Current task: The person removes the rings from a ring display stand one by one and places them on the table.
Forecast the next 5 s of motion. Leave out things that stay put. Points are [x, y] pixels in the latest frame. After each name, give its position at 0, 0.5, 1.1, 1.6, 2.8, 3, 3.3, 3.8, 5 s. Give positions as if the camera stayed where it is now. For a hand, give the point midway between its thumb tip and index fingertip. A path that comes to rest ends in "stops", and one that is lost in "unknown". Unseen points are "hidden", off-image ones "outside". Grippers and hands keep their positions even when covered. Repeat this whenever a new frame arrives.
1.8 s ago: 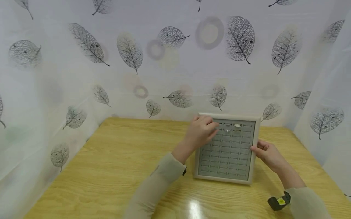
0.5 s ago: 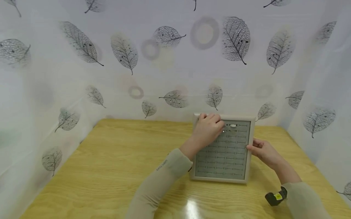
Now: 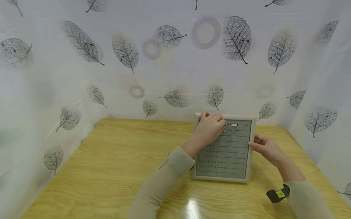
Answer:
silver ring: hidden hidden hidden [226, 125] [180, 144] [179, 150] hidden hidden [179, 173]
left hand: [225, 126] [225, 125] [225, 125] [226, 126] [179, 145] [178, 152] [180, 163] [179, 172] [193, 147]

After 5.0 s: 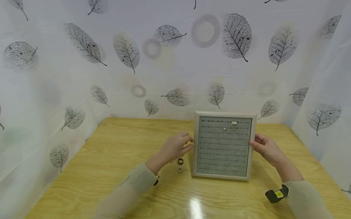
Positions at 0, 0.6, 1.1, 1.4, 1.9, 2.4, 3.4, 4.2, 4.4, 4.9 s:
left hand: [193, 145] [217, 134] [228, 132] [227, 131] [225, 129] [224, 128] [222, 135] [180, 154] [174, 157] [172, 166]

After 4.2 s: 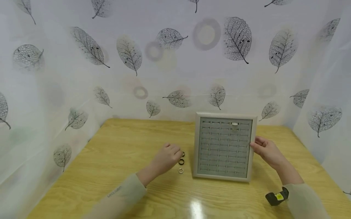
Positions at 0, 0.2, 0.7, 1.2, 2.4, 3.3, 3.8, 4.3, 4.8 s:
left hand: [180, 154] [175, 158] [173, 166] [171, 167] [177, 160] [207, 142] [223, 133] [233, 128] [234, 125]

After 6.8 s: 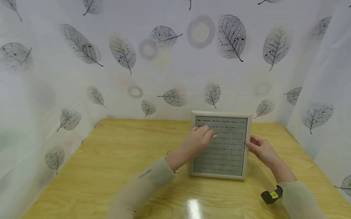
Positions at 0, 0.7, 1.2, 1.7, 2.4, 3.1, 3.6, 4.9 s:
gold ring with wide white face: [214, 136] [183, 155] hidden hidden hidden [176, 178] stops
left hand: [213, 135] [182, 156] [179, 168] [177, 172] [176, 177] [184, 155] [208, 141] [228, 128]

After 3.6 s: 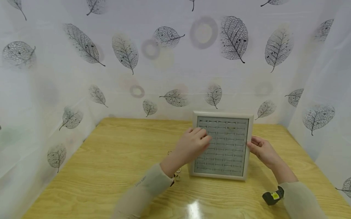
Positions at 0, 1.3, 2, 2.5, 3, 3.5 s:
left hand: [209, 142] [230, 129] [230, 130] [223, 137] [189, 156] [168, 170]

